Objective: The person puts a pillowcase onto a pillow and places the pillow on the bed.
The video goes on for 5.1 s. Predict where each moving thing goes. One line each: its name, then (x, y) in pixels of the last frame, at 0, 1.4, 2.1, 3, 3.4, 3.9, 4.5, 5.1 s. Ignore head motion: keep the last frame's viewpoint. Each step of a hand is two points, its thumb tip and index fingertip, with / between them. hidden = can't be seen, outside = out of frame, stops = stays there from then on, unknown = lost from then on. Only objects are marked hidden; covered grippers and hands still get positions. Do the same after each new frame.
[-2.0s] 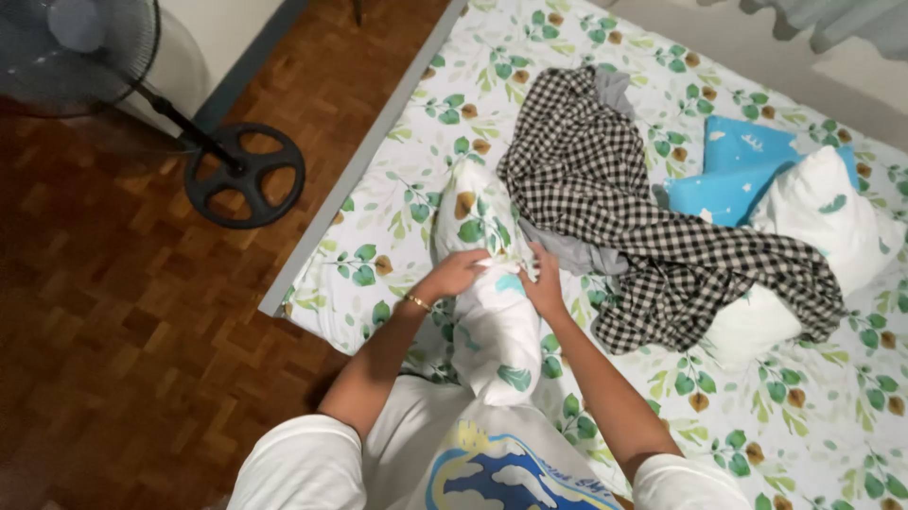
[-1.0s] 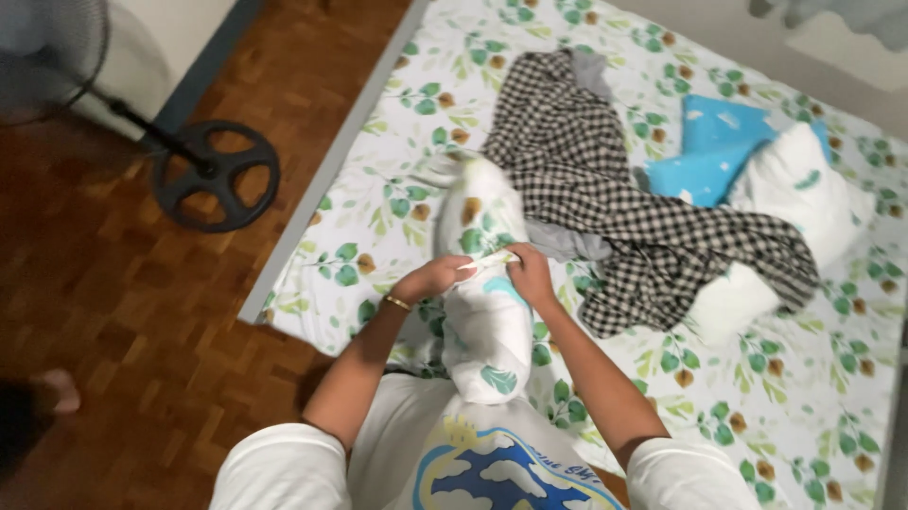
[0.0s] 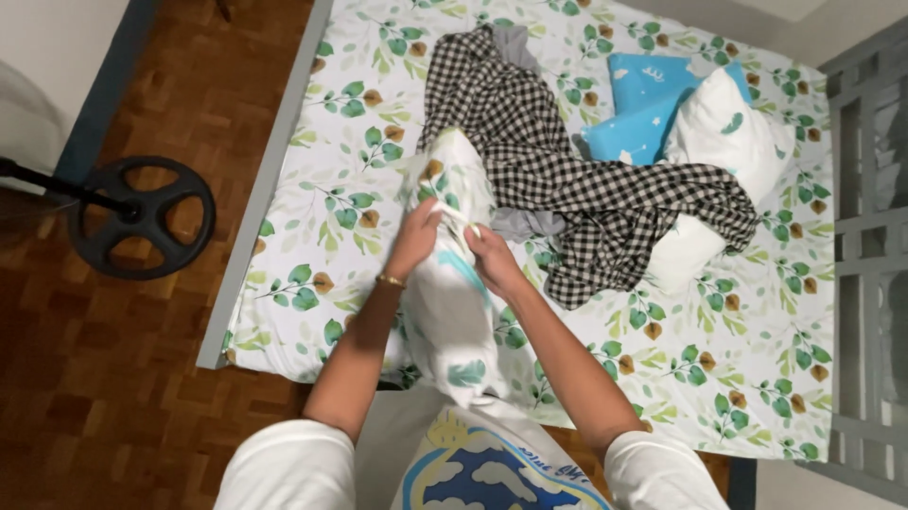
white pillow with teal feather print: (451, 305) (445, 346) (454, 343) (442, 366) (435, 361) (441, 357) (449, 361) (440, 359)
leaf-print pillowcase: (448, 177) (439, 230) (435, 228) (416, 232) (403, 261) (400, 264) (420, 266) (409, 267)
left hand: (439, 213)/(437, 200) (436, 274)/(435, 275) (445, 313)/(438, 299) (410, 294)/(401, 276) (390, 297)/(390, 297) (398, 294)/(396, 290) (394, 299)/(394, 300) (363, 304)/(367, 297)
right hand: (468, 229)/(458, 232) (464, 297)/(456, 301) (470, 301)/(471, 282) (414, 296)/(416, 297) (442, 303)/(437, 288) (467, 301)/(462, 302) (463, 320)/(461, 316) (446, 322)/(442, 304)

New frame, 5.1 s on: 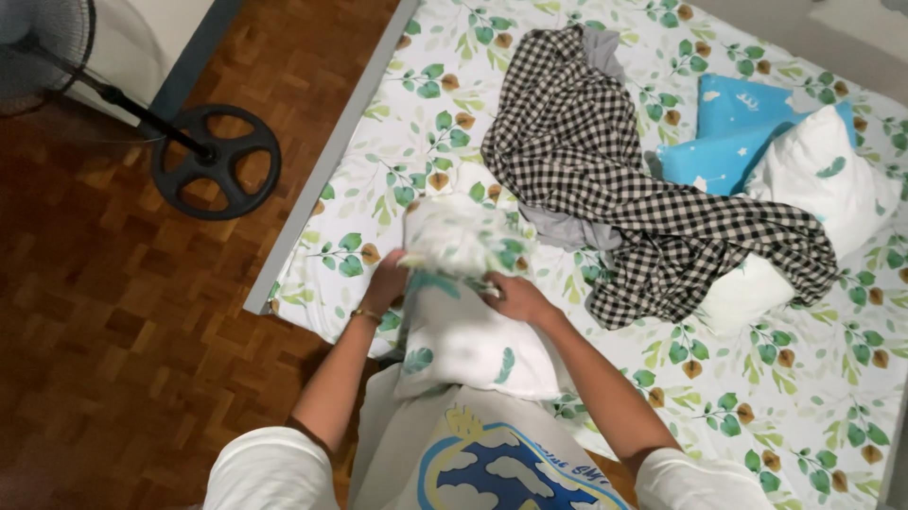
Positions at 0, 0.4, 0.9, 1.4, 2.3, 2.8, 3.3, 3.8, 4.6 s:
white pillow with teal feather print: (471, 333) (471, 288) (467, 320) (465, 332) (484, 343) (478, 320) (467, 321) (464, 319) (463, 335)
leaf-print pillowcase: (460, 237) (475, 166) (453, 211) (474, 218) (493, 230) (510, 212) (455, 206) (474, 216) (487, 232)
left hand: (408, 263)/(413, 257) (477, 214)/(485, 201) (447, 270)/(443, 258) (460, 282)/(469, 268) (478, 314)/(487, 296) (435, 247)/(437, 238) (479, 272)/(475, 262) (445, 273)/(448, 266) (458, 289)/(453, 290)
right hand: (485, 298)/(485, 280) (487, 249)/(500, 222) (491, 279)/(485, 273) (492, 304)/(498, 306) (507, 315)/(503, 314) (509, 280)/(508, 267) (509, 281)/(504, 289) (510, 288)/(505, 280) (488, 334)/(494, 316)

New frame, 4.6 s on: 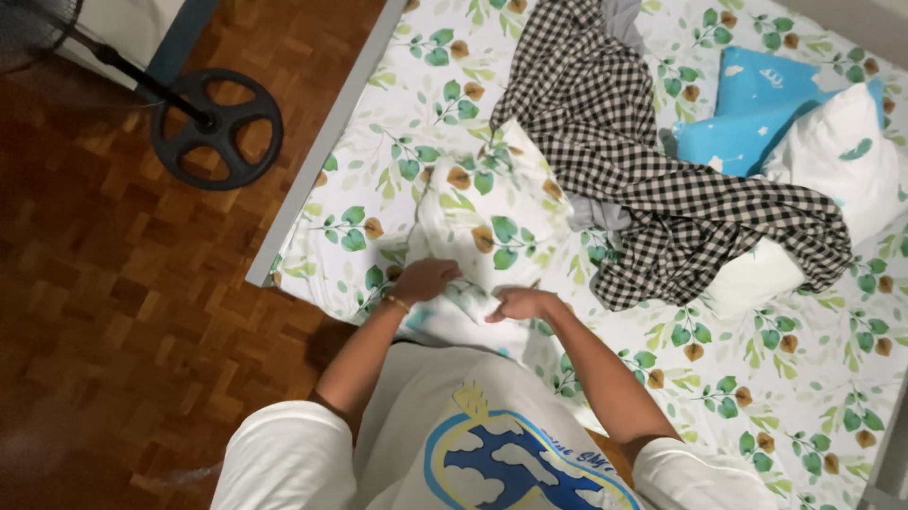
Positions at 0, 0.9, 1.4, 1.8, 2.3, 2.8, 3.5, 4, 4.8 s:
white pillow with teal feather print: (463, 320) (462, 323) (459, 332) (465, 337) (460, 323) (476, 308) (468, 317) (459, 296) (473, 317)
leaf-print pillowcase: (490, 215) (486, 226) (485, 237) (496, 231) (495, 220) (497, 196) (446, 194) (443, 183) (484, 197)
left hand: (458, 273)/(453, 275) (431, 286)/(438, 278) (430, 297)/(431, 292) (449, 311)/(447, 303) (425, 316)/(403, 287) (468, 286)/(455, 289) (489, 287)/(481, 291) (448, 271)/(451, 264) (477, 294)/(466, 300)
right hand: (488, 319)/(494, 301) (497, 315)/(491, 302) (487, 329)/(485, 323) (475, 329)/(478, 293) (490, 300)/(476, 286) (498, 251)/(491, 231) (512, 259)/(505, 238) (506, 248)/(497, 231) (512, 264)/(503, 261)

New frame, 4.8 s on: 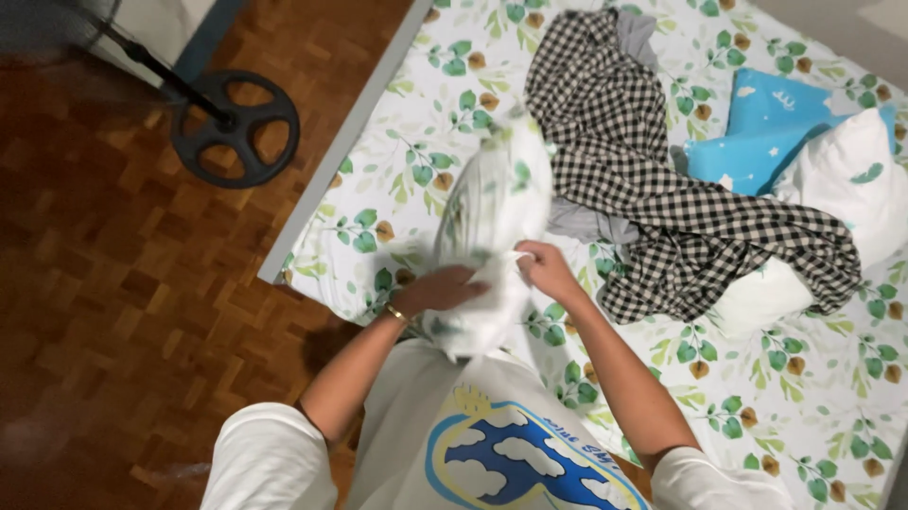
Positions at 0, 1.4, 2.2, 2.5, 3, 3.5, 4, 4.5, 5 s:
white pillow with teal feather print: (480, 309) (464, 305) (467, 324) (460, 318) (461, 324) (459, 314) (455, 309) (459, 317) (458, 327)
leaf-print pillowcase: (497, 191) (498, 192) (492, 207) (485, 208) (470, 215) (478, 205) (478, 200) (483, 202) (479, 208)
left hand: (485, 286)/(473, 292) (443, 268)/(441, 245) (463, 315)/(452, 303) (456, 289)/(463, 277) (449, 310)/(451, 306) (443, 293)/(441, 265) (427, 279)/(432, 266) (451, 287)/(451, 274) (458, 292)/(452, 282)
right hand: (521, 259)/(512, 256) (479, 264)/(472, 251) (503, 291)/(497, 275) (509, 301)/(494, 288) (501, 299)/(498, 282) (489, 286)/(480, 264) (475, 274)/(471, 267) (489, 281)/(483, 270) (481, 304)/(479, 309)

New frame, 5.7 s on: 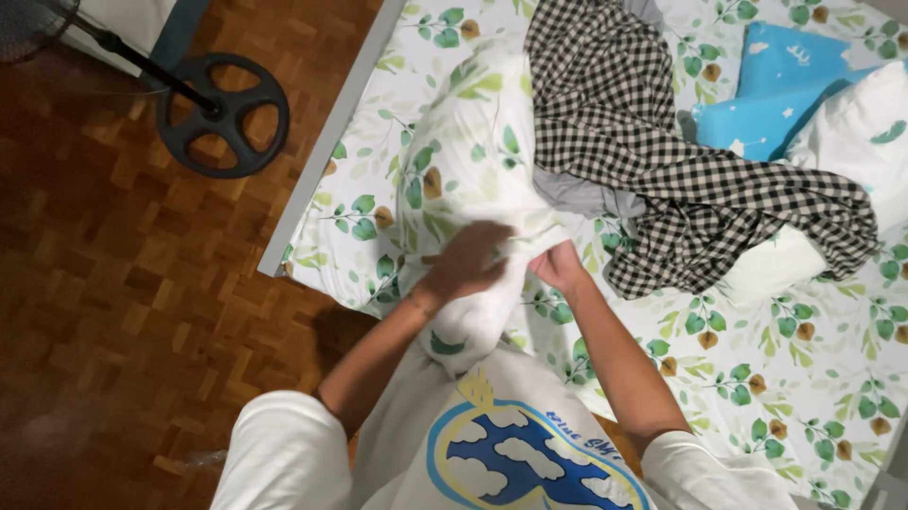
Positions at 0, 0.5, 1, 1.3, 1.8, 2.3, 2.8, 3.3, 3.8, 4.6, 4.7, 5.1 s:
white pillow with teal feather print: (475, 305) (470, 302) (479, 292) (482, 290) (468, 302) (461, 312) (458, 309) (464, 315) (461, 309) (451, 313) (447, 306) (462, 303)
leaf-print pillowcase: (471, 153) (492, 175) (502, 180) (461, 165) (461, 193) (454, 214) (467, 216) (471, 218) (472, 212) (466, 215) (465, 208) (473, 194)
left hand: (507, 261)/(514, 235) (477, 266)/(477, 242) (445, 242)/(450, 235) (491, 214)/(482, 208) (483, 254)/(477, 247) (445, 273)/(440, 275) (427, 283)/(427, 275) (440, 300)/(432, 296) (433, 289)/(435, 277) (414, 273)/(414, 265) (401, 270)/(385, 253) (448, 250)/(431, 239)
right hand: (546, 217)/(522, 214) (493, 258)/(486, 230) (536, 260)/(526, 239) (545, 245)/(535, 222) (517, 261)/(507, 243) (496, 287)/(494, 268) (489, 288)/(489, 274) (497, 291)/(492, 279) (508, 271)/(498, 257) (495, 320)/(503, 318) (490, 307)/(489, 301) (464, 269)/(470, 232)

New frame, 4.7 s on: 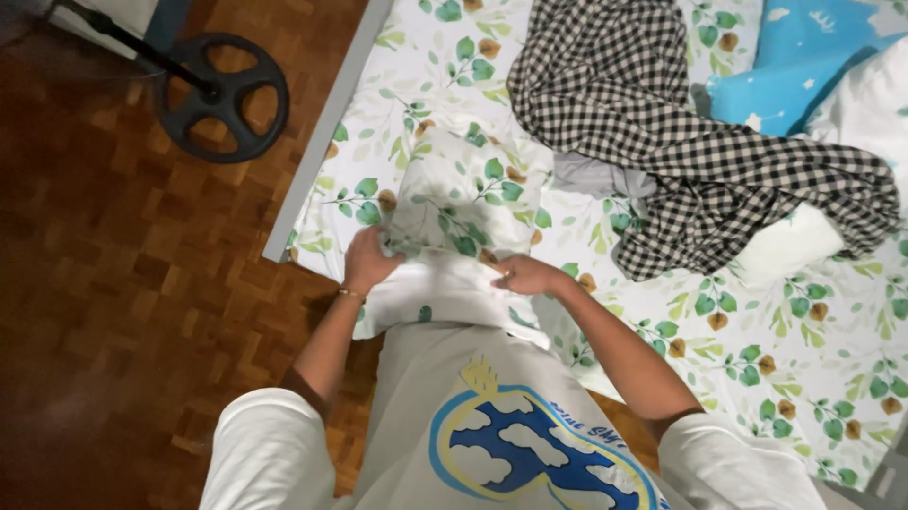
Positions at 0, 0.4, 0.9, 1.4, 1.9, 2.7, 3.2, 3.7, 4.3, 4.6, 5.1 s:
white pillow with teal feather print: (448, 290) (462, 287) (486, 295) (482, 273) (459, 282) (459, 274) (459, 270) (453, 273) (458, 284) (448, 288) (447, 309)
leaf-print pillowcase: (465, 191) (472, 176) (476, 144) (470, 148) (458, 145) (457, 163) (450, 151) (457, 150) (449, 152) (435, 164) (429, 197)
left hand: (402, 255)/(385, 238) (448, 234)/(431, 223) (530, 242)/(523, 226) (463, 227)/(463, 213) (454, 231)/(455, 210) (425, 238)/(442, 217) (436, 237)/(437, 209) (417, 244)/(420, 229) (444, 243)/(440, 217) (422, 257)/(425, 232) (436, 285)/(429, 278)
right hand: (492, 291)/(491, 285) (464, 253)/(470, 215) (528, 218)/(517, 194) (521, 232)/(513, 217) (496, 228)/(484, 203) (473, 239)/(464, 216) (497, 203)/(480, 198) (488, 228)/(475, 195) (481, 221)/(471, 199) (475, 248)/(457, 222) (479, 268)/(465, 255)

